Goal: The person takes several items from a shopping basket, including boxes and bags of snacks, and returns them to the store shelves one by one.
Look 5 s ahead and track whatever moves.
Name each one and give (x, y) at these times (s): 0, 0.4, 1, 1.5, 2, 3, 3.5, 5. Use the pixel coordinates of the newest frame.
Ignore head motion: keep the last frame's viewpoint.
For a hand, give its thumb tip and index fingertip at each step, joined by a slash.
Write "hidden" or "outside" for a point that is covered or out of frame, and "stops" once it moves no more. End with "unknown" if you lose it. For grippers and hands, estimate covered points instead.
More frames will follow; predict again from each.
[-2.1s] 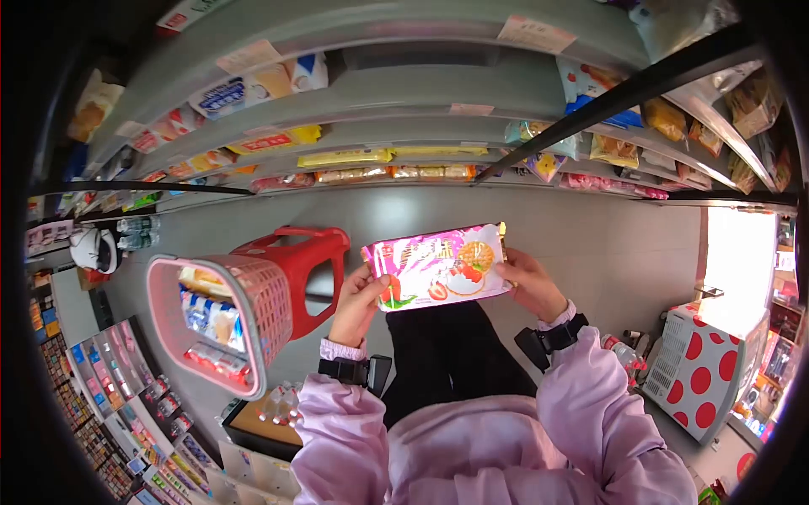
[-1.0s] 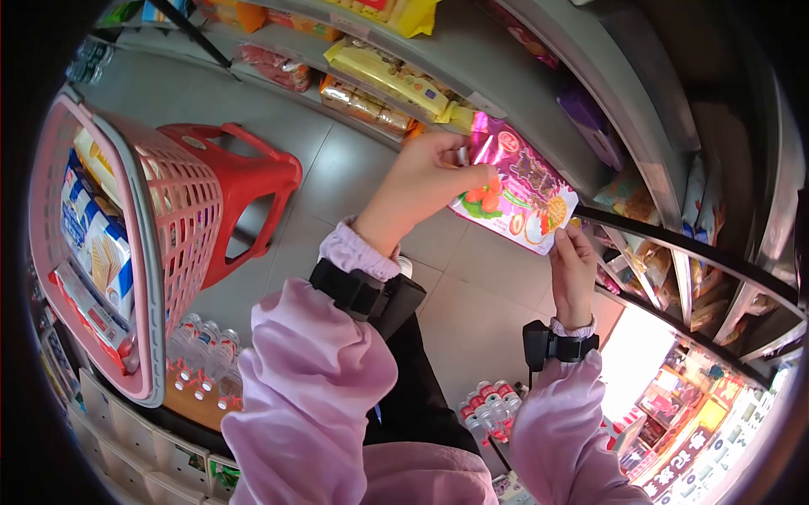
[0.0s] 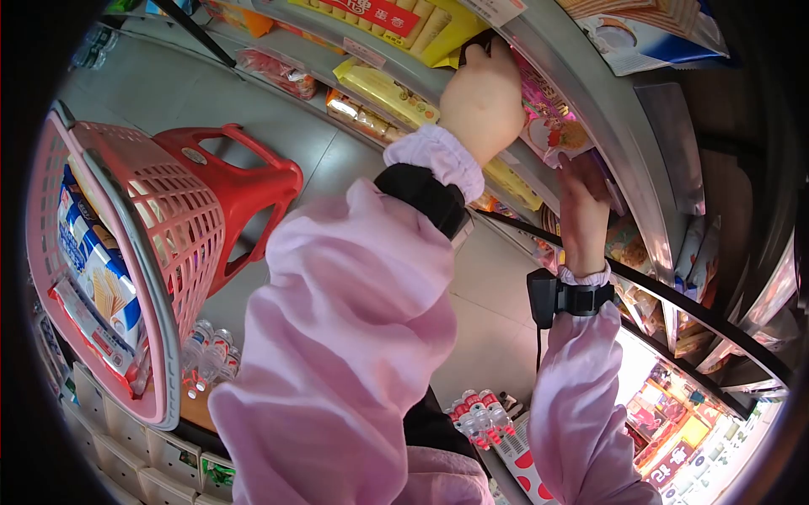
pink strawberry biscuit pack: (549, 116) (550, 110) (525, 104) stops
purple biscuit pack: (608, 183) (608, 183) (608, 183) (608, 183) (608, 183) hidden hidden (596, 211)
left hand: (507, 94)/(499, 65) (517, 94)/(503, 51) (458, 266)/(461, 229) (375, 375)/(376, 356) (257, 473)/(253, 456) (102, 389)/(94, 360) (487, 304)/(500, 267) (588, 222)/(603, 188)
right hand: (570, 168)/(580, 146) (562, 156)/(574, 129) (498, 285)/(502, 258) (421, 372)/(411, 352) (344, 457)/(325, 442) (120, 437)/(107, 414) (577, 267)/(593, 251) (608, 231)/(616, 218)

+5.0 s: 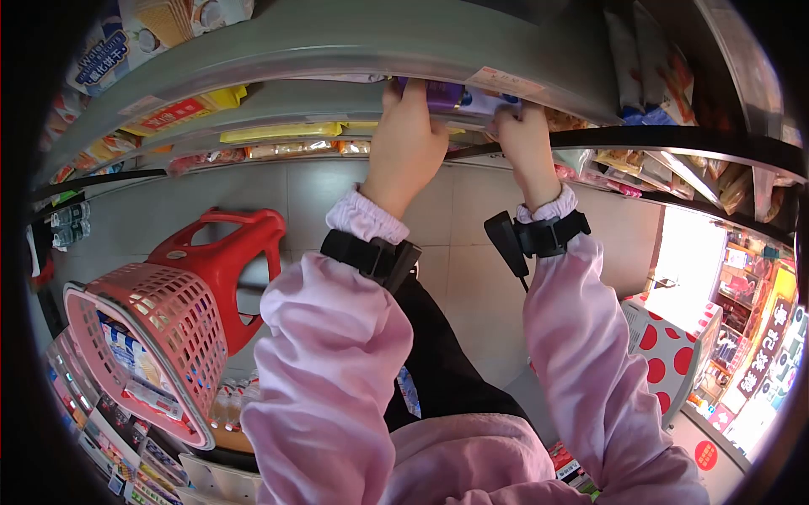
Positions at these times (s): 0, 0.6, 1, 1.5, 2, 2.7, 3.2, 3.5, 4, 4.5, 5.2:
blue and white wafer pack: (130, 353) (130, 353) (130, 353) (130, 353) (130, 353) (130, 353) (125, 376) (119, 389) (129, 392) (157, 377) (234, 344)
left hand: (430, 118)/(422, 75) (415, 146)/(404, 95) (349, 301)/(342, 271) (158, 458)/(146, 443) (141, 425)/(127, 411) (145, 392)/(146, 382) (143, 403)/(143, 394) (133, 419)/(133, 401) (155, 444)/(140, 415) (189, 444)/(157, 404) (145, 385)/(127, 343)
right hand: (503, 108)/(507, 89) (496, 145)/(515, 112) (415, 273)/(413, 237) (182, 411)/(163, 389) (157, 432)/(147, 419) (155, 372)/(147, 357) (136, 398)/(122, 376) (122, 405)/(108, 378) (157, 402)/(144, 352) (246, 406)/(227, 355) (374, 408)/(357, 329)

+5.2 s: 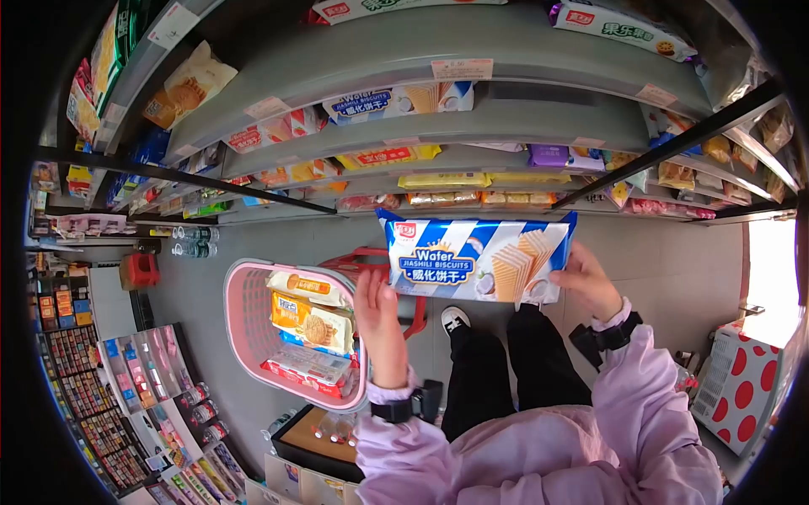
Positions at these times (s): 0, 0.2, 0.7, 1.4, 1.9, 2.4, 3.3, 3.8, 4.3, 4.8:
blue and white wafer pack: (477, 259) (479, 234) (410, 129) (395, 115) stops
yellow and cream biscuit pack: (311, 323) (311, 323) (311, 323) (311, 323) (311, 323) (311, 323) (283, 333) (280, 358) (454, 366) (633, 358)
left hand: (392, 289)/(369, 272) (398, 260)/(387, 236) (336, 157)/(332, 148) (330, 136)/(322, 131) (361, 270)/(362, 256) (311, 343)/(304, 332) (309, 350)/(308, 339) (297, 380)/(303, 367) (437, 384)/(443, 358) (565, 382)/(560, 334)
right hand: (553, 276)/(545, 241) (556, 246)/(548, 209) (484, 134)/(486, 113) (469, 119)/(478, 92) (446, 271)/(440, 252) (320, 343)/(312, 335) (308, 341)/(294, 326) (318, 362)/(300, 339) (529, 394)/(501, 351) (685, 368)/(665, 289)

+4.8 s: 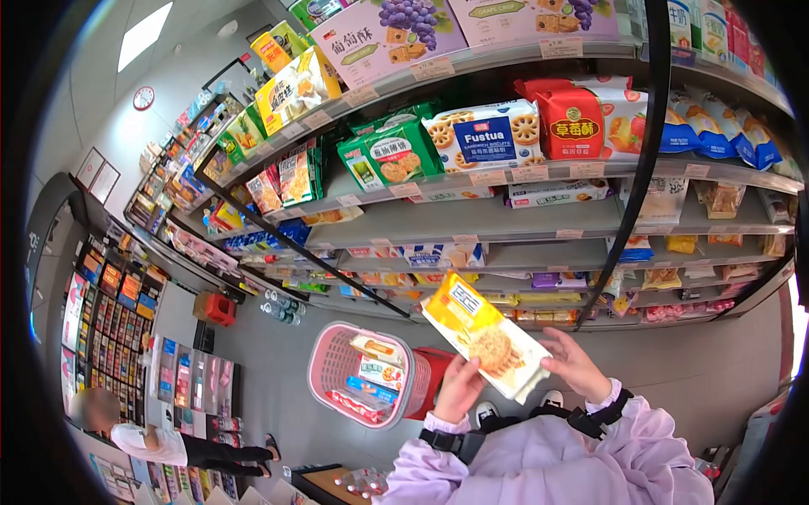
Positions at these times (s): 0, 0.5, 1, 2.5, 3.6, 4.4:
yellow and cream biscuit pack: (487, 336) (442, 311) (358, 255) (317, 227) stops
left hand: (476, 360)/(481, 344) (438, 335)/(442, 320) (355, 271)/(362, 261) (318, 233)/(312, 228) (415, 363)/(418, 353) (347, 409)/(346, 408)
right hand: (542, 363)/(544, 331) (494, 347)/(495, 322) (386, 271)/(397, 253) (339, 232)/(349, 220) (438, 344)/(429, 332) (374, 409)/(372, 399)

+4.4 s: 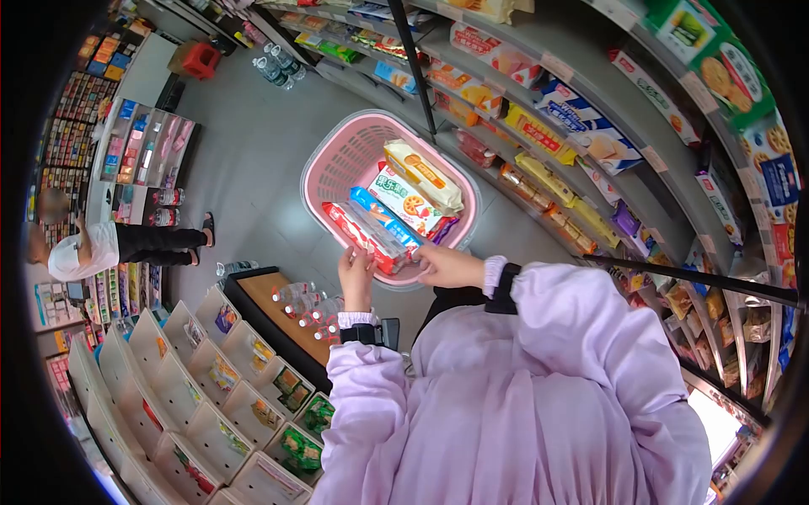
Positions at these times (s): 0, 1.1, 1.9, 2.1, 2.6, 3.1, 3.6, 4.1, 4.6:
red and white wafer pack: (364, 236) (367, 225) (381, 196) (407, 177) (487, 105) (485, 56) (485, 49) stops
left hand: (364, 253)/(356, 246) (363, 227)/(357, 214) (366, 219)/(372, 215) (389, 202)/(398, 195) (463, 124)/(474, 122) (471, 67)/(469, 61) (483, 58)/(458, 46) (461, 124)/(463, 115) (403, 207)/(402, 202)
right hand: (423, 280)/(419, 260) (401, 258)/(405, 236) (411, 214)/(416, 207) (443, 207)/(440, 193) (521, 150)/(522, 141) (503, 81)/(512, 71) (513, 79)/(522, 74) (498, 132)/(503, 116) (430, 198)/(429, 191)

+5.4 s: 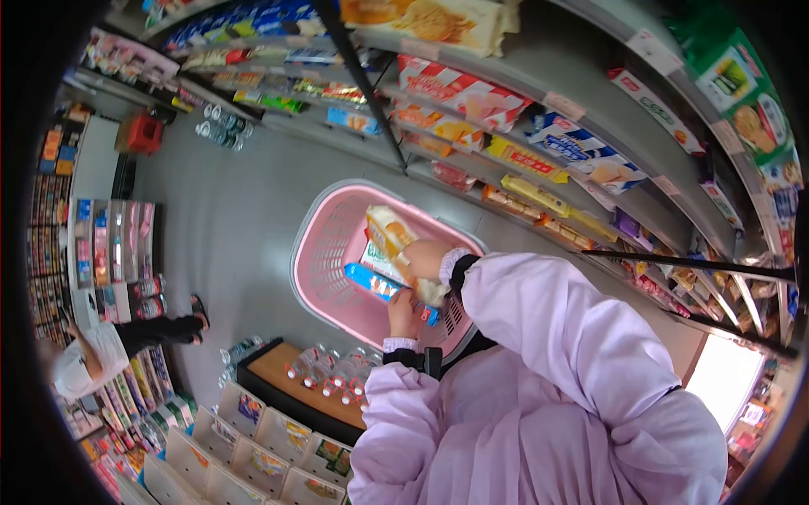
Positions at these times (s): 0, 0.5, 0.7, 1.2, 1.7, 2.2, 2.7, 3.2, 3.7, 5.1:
yellow and cream biscuit pack: (402, 252) (496, 291) (573, 292) (667, 202) (638, 109) (588, 78) (567, 65) stops
left hand: (408, 289)/(410, 283) (451, 307)/(461, 278) (530, 304)/(531, 272) (633, 213)/(627, 188) (623, 113)/(623, 108) (589, 107)/(561, 82) (600, 95)/(568, 58) (593, 116)/(569, 89) (511, 265)/(510, 248) (427, 294)/(432, 293)
right hand: (411, 269)/(413, 265) (521, 310)/(527, 302) (593, 309)/(596, 300) (693, 282)/(681, 241) (678, 163)/(674, 135) (636, 125)/(634, 98) (612, 105)/(614, 90) (631, 136)/(640, 110) (596, 270)/(597, 245) (429, 266)/(429, 256)

